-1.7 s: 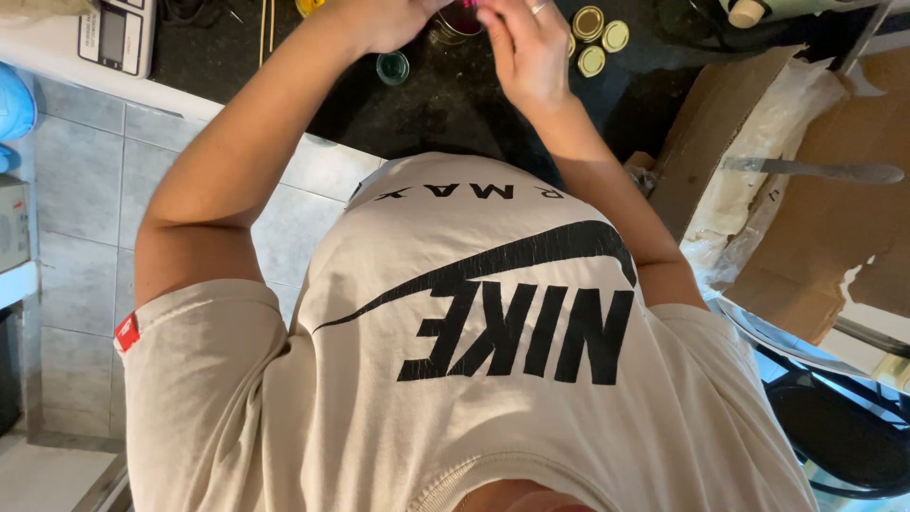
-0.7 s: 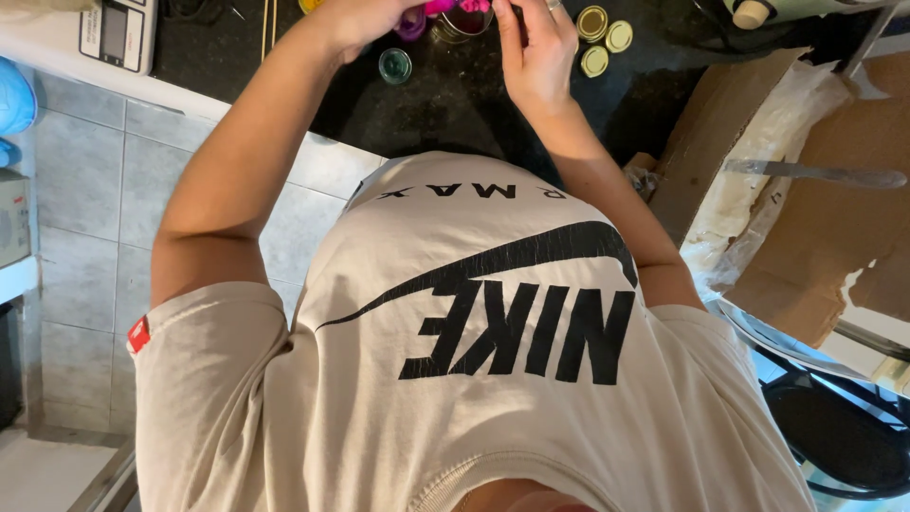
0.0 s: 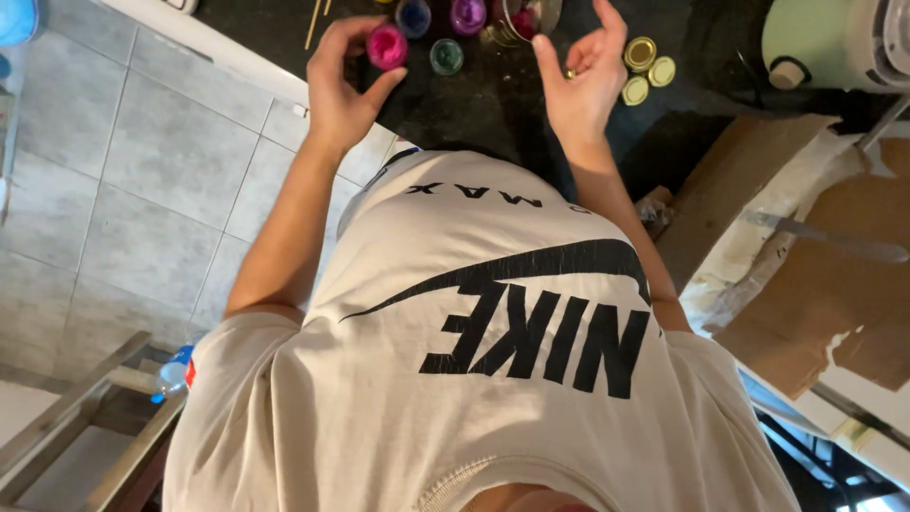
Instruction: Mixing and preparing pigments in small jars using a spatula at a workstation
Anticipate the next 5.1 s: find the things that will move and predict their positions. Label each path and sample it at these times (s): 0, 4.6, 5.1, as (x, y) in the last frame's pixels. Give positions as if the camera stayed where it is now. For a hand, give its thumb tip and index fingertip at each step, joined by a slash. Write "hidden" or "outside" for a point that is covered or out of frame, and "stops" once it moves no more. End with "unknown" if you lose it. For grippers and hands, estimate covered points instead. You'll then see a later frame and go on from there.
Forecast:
metal mixing cup: (523, 17) (552, 91) (558, 85)
left hand: (407, 65)/(383, 28) (517, 161)/(506, 65) (513, 161)/(502, 64)
right hand: (546, 35)/(599, 1) (521, 109)/(575, 59) unknown

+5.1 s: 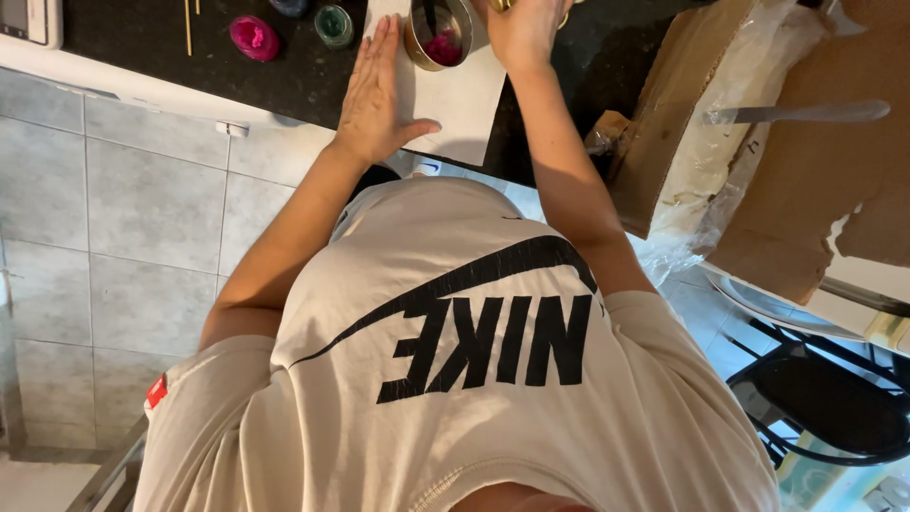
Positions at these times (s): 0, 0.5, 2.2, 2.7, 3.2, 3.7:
small jar of pink pigment: (255, 37) (255, 37) (430, 83) (448, 76) (445, 71) (431, 62)
metal mixing cup: (439, 34) (439, 34) (442, 7) (455, 3) stops
black-handled metal spatula: (431, 17) (431, 17) outside outside outside (498, 2)
white paper sheet: (449, 88) (454, 82) (441, 60) stops
left hand: (442, 131)/(392, 26) (450, 114)/(407, 10) (446, 98)/(431, 68) (456, 88)/(447, 61) (448, 88)/(442, 57) (452, 91)/(446, 43)

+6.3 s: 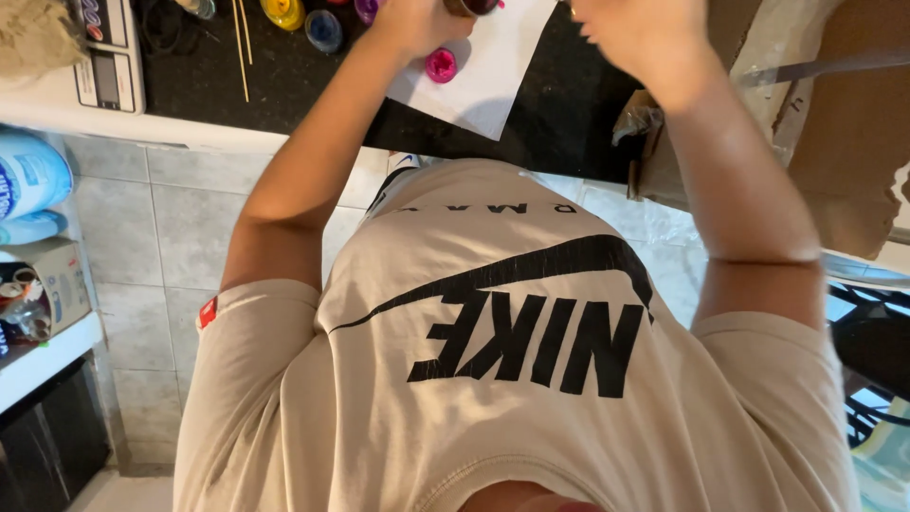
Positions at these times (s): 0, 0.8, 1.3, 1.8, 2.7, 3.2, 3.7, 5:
small jar of pink pigment: (441, 65) (430, 72) (424, 83) (419, 81) (419, 81) (422, 87) outside (450, 32)
metal mixing cup: (473, 6) (440, 12) stops
black-handled metal spatula: hidden (537, 37) (518, 19) (480, 18) hidden hidden outside (461, 58)
left hand: (465, 21)/(451, 16) (444, 90)/(433, 46) (453, 103)/(421, 59) (441, 97)/(421, 61) (442, 99)/(422, 58) (450, 102)/(431, 61) (439, 22)/outside (391, 69)/(394, 54)
right hand: (594, 9)/(586, 23) (544, 43)/(545, 36) (498, 6)/(497, 16) (469, 26)/(472, 13) unknown

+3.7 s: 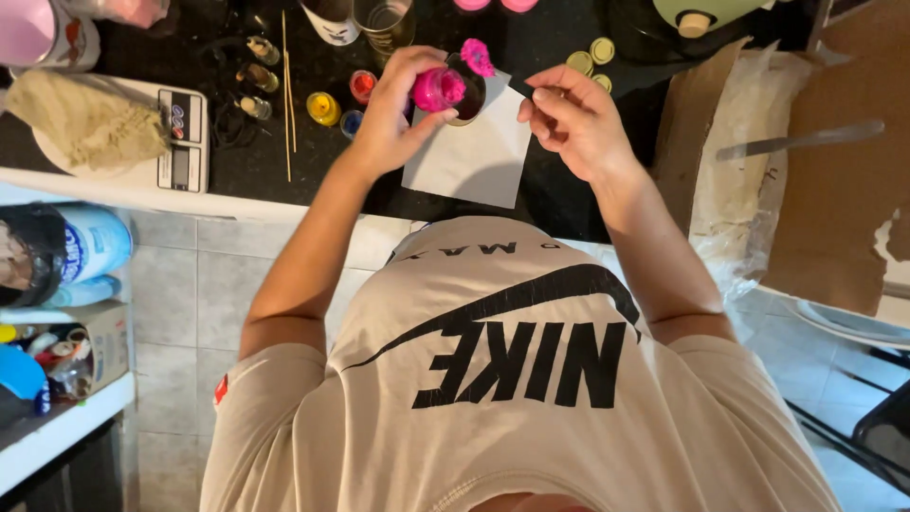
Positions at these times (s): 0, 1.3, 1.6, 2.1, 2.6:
small jar of pink pigment: (438, 90) (426, 103) (422, 117) (453, 63) (443, 79)
black-handled metal spatula: (515, 84) (472, 135) (463, 128) (465, 106) (467, 85)
left hand: (456, 109)/(440, 66) (416, 145)/(419, 133) (405, 146)/(407, 140) (449, 85)/(451, 66) (441, 113)/(456, 79)
right hand: (537, 93)/(531, 87) (468, 148)/(490, 166) (475, 132)/(482, 144) (484, 91)/(484, 85) (469, 99)/(473, 104)

